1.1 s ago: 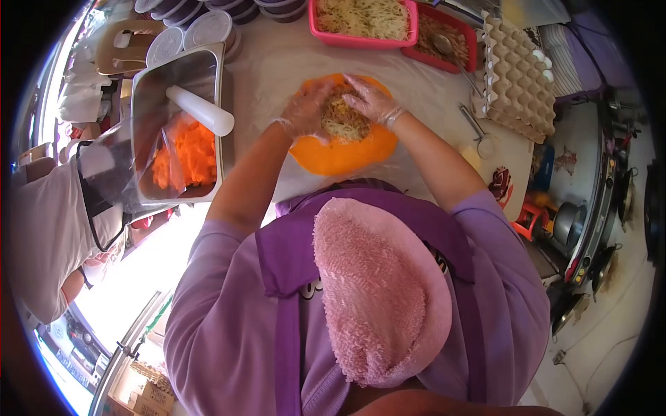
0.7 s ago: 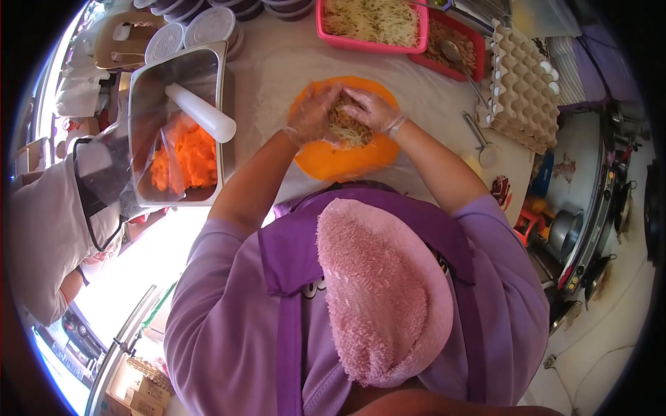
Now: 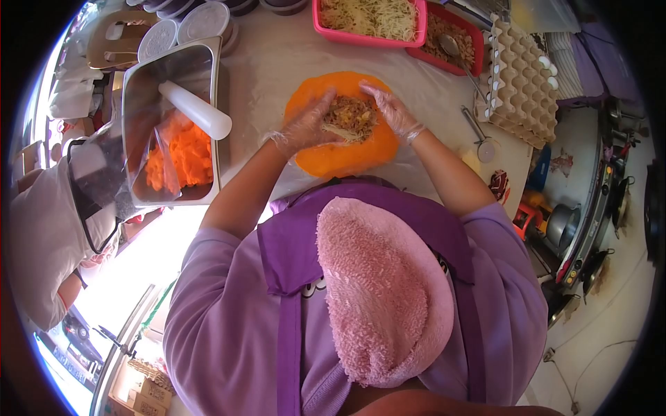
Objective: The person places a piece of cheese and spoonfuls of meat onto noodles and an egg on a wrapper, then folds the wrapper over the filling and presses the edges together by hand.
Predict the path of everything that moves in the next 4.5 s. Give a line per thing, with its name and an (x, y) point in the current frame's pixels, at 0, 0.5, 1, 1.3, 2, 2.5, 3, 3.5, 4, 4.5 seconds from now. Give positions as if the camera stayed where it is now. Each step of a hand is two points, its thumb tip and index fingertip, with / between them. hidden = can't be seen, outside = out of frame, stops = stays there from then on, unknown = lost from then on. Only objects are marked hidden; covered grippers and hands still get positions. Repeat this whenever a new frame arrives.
orange dough wrapper: (343, 125) (343, 125) (343, 125) (343, 125) (343, 125) (343, 116) (341, 102) (342, 106) (345, 100) (351, 92)
noodle, egg and meat filling: (350, 119) (348, 120) (342, 123) (339, 123) (342, 123) (338, 123) (339, 115) (342, 122) (345, 129) (347, 136)
clear plastic sheet: (338, 127) (338, 127) (338, 127) (338, 127) (338, 127) (336, 128) (333, 112) (323, 87) (331, 79) (364, 89)
left hand: (338, 140)/(333, 89) (327, 125)/(323, 90) (295, 115)/(301, 99) (305, 134)/(295, 101) (291, 185)/(307, 167) (295, 149)/(301, 145) (310, 147)/(319, 133) (331, 171)/(347, 152) (335, 153)/(333, 119) (321, 54)/(311, 33)
right hand: (372, 94)/(359, 88) (373, 102)/(365, 87) (362, 122)/(356, 115) (365, 120)/(356, 106) (383, 134)/(371, 123) (340, 168)/(333, 130) (354, 141)/(356, 130) (351, 102)/(355, 93) (349, 81)/(352, 72) (350, 114)/(349, 113)

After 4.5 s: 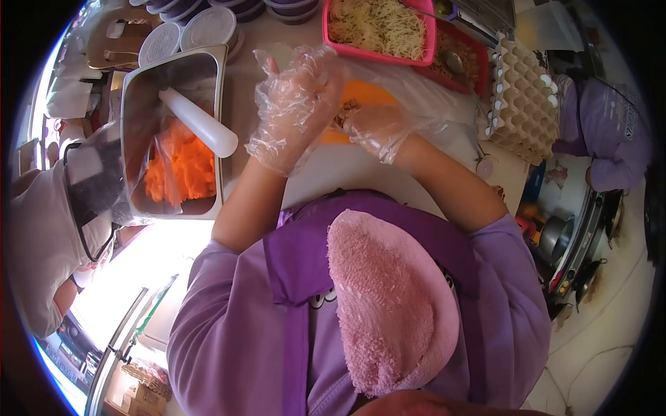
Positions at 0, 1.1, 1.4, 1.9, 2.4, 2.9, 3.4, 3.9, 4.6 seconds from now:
orange dough wrapper: (356, 108) (361, 153) (350, 144) (359, 134) (354, 129) (351, 123) (357, 121) (363, 118) (360, 130)
clear plastic sheet: (369, 106) (358, 157) (346, 139) (352, 116) (352, 110) (350, 105) (352, 102) (361, 118) (361, 118)
left hand: (335, 75)/(325, 51) (348, 106)/(345, 92) (333, 97)/(340, 85) (320, 93)/(333, 84) (345, 109)/(348, 99) (356, 87)/(347, 82) (356, 142)/(369, 113) (353, 144)/(365, 113) (361, 153)/(365, 124)
right hand: (357, 134)/(356, 132) (364, 201)/(365, 201) (370, 173)/(370, 166) (371, 114)/(367, 111) (365, 97)/(362, 98) (364, 92)/(361, 91) (361, 90)/(357, 85) (371, 141)/(369, 111) (370, 152)/(364, 127)

